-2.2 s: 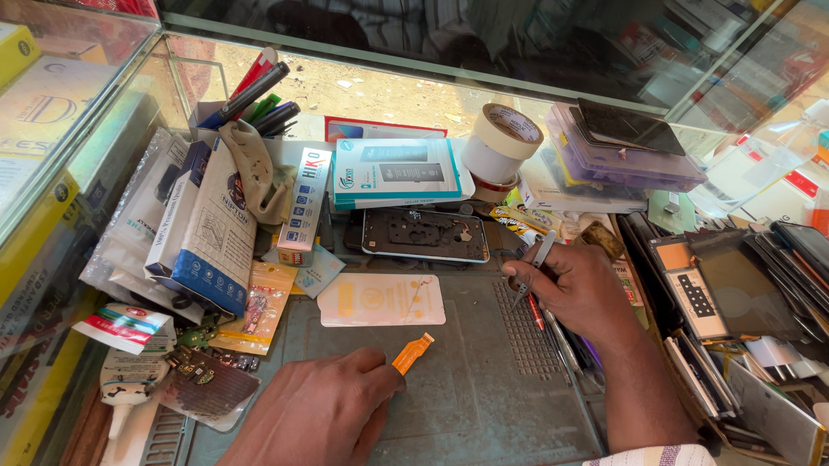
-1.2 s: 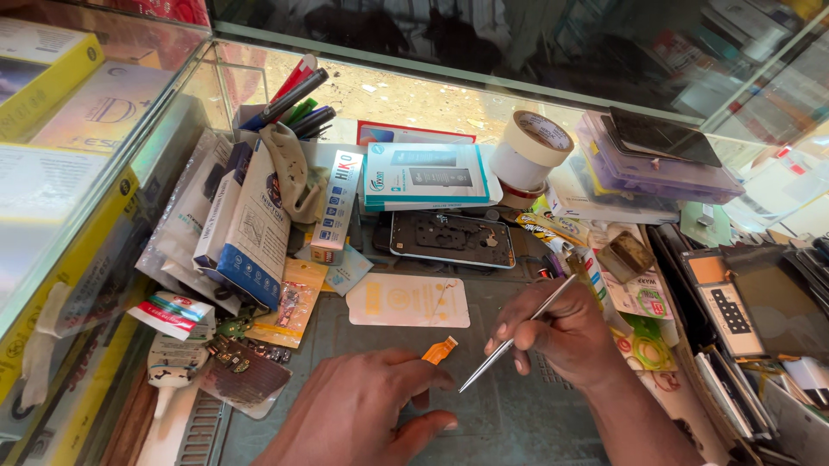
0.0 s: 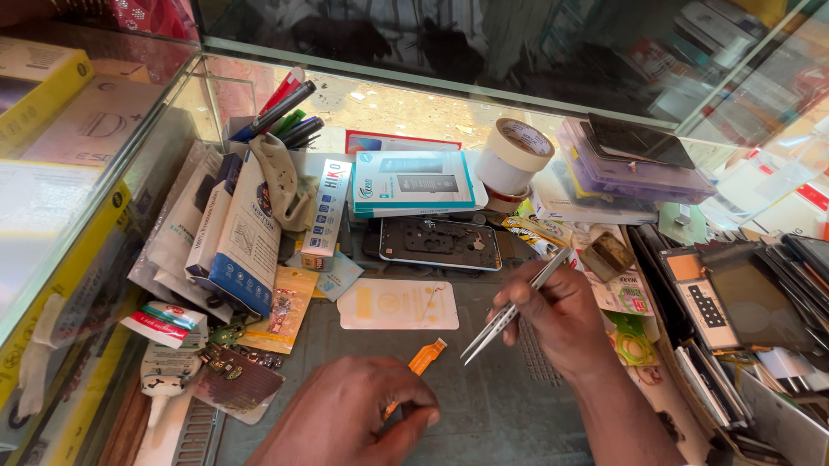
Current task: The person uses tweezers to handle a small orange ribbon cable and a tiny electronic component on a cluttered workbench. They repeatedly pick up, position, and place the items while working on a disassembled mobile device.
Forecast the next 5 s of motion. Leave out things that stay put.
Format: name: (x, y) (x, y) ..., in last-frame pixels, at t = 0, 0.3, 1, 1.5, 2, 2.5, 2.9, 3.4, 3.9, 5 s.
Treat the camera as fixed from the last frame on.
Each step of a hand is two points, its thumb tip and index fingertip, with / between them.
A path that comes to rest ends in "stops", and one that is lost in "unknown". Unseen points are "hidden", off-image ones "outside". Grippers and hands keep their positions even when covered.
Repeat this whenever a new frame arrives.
silver metal tweezers: (516, 306) (531, 277) (539, 268) (538, 269) (545, 272) (542, 272) (543, 272) (553, 266) (545, 269) (546, 270)
left hand: (422, 423)/(418, 418) outside (430, 446)/(396, 435) stops
right hand: (518, 289)/(505, 300) (521, 269)/(517, 275) (521, 268)/(526, 266) (516, 273)/(524, 277) (524, 269)/(531, 271) (521, 272)/(529, 274) (521, 270)/(531, 274) (530, 258)/(532, 265) (523, 265)/(528, 270) (524, 268)/(532, 272)

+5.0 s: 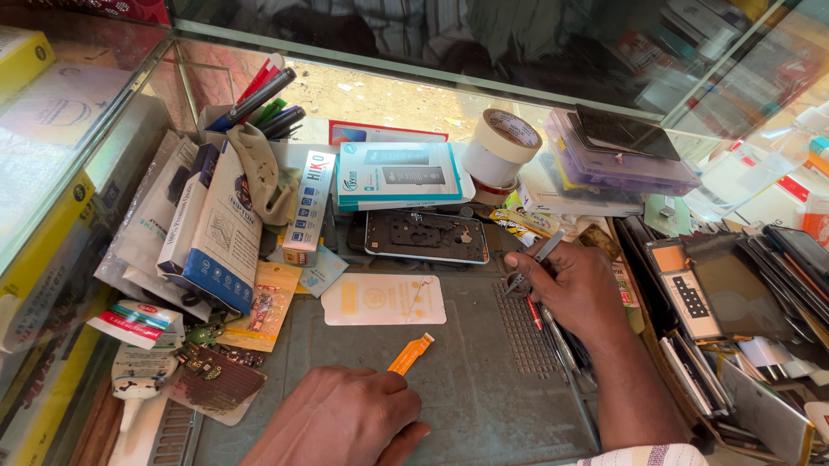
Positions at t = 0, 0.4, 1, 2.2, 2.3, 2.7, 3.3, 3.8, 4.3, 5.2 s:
silver metal tweezers: (534, 263) (538, 260) (536, 264) (541, 261) (539, 260) (536, 268) (521, 285) (481, 356) (506, 341) (525, 282)
right hand: (512, 261)/(520, 264) (516, 259)/(521, 263) (515, 261)/(522, 264) (519, 260)/(522, 264) (515, 262)/(520, 264) (514, 265)/(520, 274) (499, 281)/(517, 297) (485, 365)/(470, 359) (518, 343)/(500, 340) (504, 271)/(513, 286)

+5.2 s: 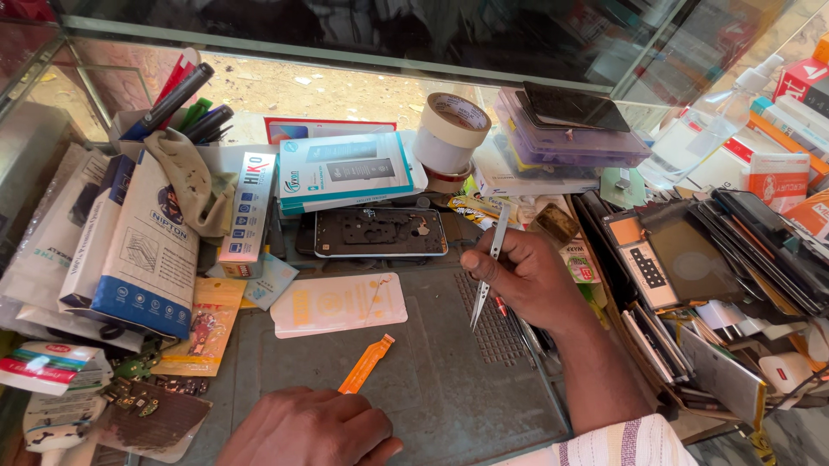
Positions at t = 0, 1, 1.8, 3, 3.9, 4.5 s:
silver metal tweezers: (490, 268) (561, 300) (478, 249) (461, 279) (491, 270) (490, 271)
left hand: (388, 446)/(359, 442) (402, 440)/(350, 445) (365, 379)/(352, 295) (399, 432)/(376, 324) (396, 432)/(379, 333) (393, 437)/(372, 344)
right hand: (468, 259)/(479, 273) (597, 255)/(562, 293) (457, 256)/(463, 244) (439, 282)/(452, 275) (460, 274)/(470, 267) (456, 274)/(468, 268)

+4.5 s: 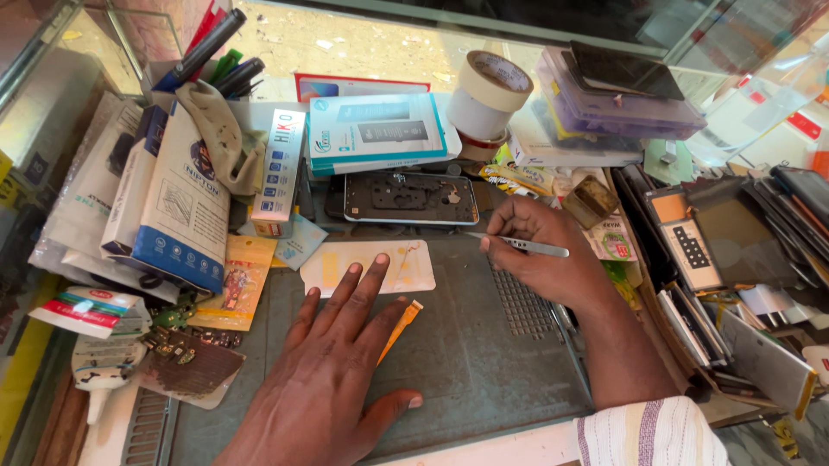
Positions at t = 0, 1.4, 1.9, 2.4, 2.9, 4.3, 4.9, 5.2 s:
silver metal tweezers: (518, 243) (524, 263) (509, 270) (507, 273) (510, 267) (460, 300) stops
orange ribbon cable: (396, 331) (396, 335) (390, 362) (380, 367) (358, 266) stops
tiny black flex component with gold contacts: hidden (425, 259) (416, 267) (416, 271) (417, 261) (374, 314) (374, 321) (375, 322)
left hand: (414, 400)/(396, 310) (392, 367)/(389, 324) (374, 379)/(359, 334) (338, 386)/(341, 363) (322, 278)/(320, 231) (399, 404)/(375, 326) (363, 404)/(381, 334) (371, 406)/(385, 334)
right hand: (483, 245)/(495, 239) (494, 271)/(502, 262) (480, 281)/(488, 273) (475, 283)/(484, 274) (478, 275)/(485, 267) (435, 313)/(427, 304) (431, 319)/(425, 314) (429, 322)/(422, 316)

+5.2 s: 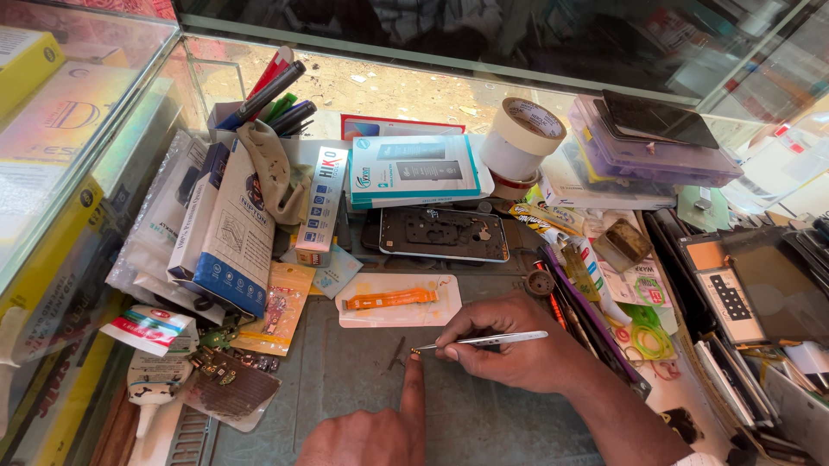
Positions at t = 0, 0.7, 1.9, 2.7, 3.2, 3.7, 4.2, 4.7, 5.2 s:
silver metal tweezers: (483, 340) (479, 340) (484, 341) (510, 331) (536, 302) (543, 257) (536, 262) (546, 288) (534, 267)
left hand: (390, 440)/(407, 365) (392, 428)/(404, 356) (385, 440)/(397, 359) (372, 431)/(397, 358) outside/(390, 357) outside/(390, 354) outside/(386, 350) (434, 425)/(426, 358) (396, 382)/(393, 355)
right hand: (453, 357)/(447, 351) (449, 356)/(442, 350) (455, 357)/(452, 352) (469, 339)/(472, 331) (531, 280)/(499, 306) (579, 220)/(504, 248) (566, 226)/(499, 258) (644, 232)/(525, 291) (544, 239)/(497, 259)

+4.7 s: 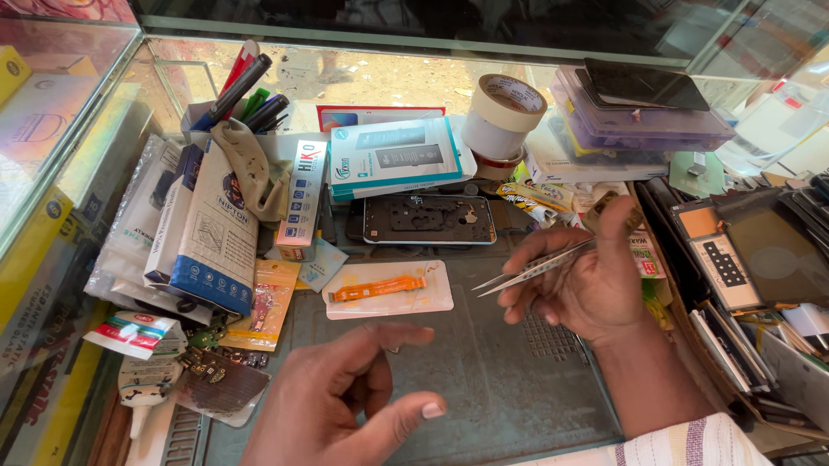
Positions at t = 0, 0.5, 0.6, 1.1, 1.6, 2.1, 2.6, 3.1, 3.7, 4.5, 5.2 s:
silver metal tweezers: (538, 267) (525, 246) (532, 240) (525, 244) (521, 255) (469, 313) (470, 305) (473, 310) (471, 315) (473, 317) (483, 304)
left hand: (429, 410)/(420, 344) (393, 369)/(390, 344) (408, 364)/(398, 339) (410, 375)/(399, 351) (411, 384)/(398, 360) (388, 364)/(386, 340) (400, 384)/(398, 344) (429, 426)/(399, 343) (404, 408)/(400, 343) stops
right hand: (633, 203)/(516, 271) (533, 217)/(489, 241) (519, 223)/(493, 234) (493, 250)/(484, 236) (496, 250)/(479, 252) (438, 331)/(432, 321) (442, 326)/(432, 314) (443, 333)/(436, 325) (439, 339)/(432, 328) (442, 339)/(436, 331) (447, 321)/(447, 309)

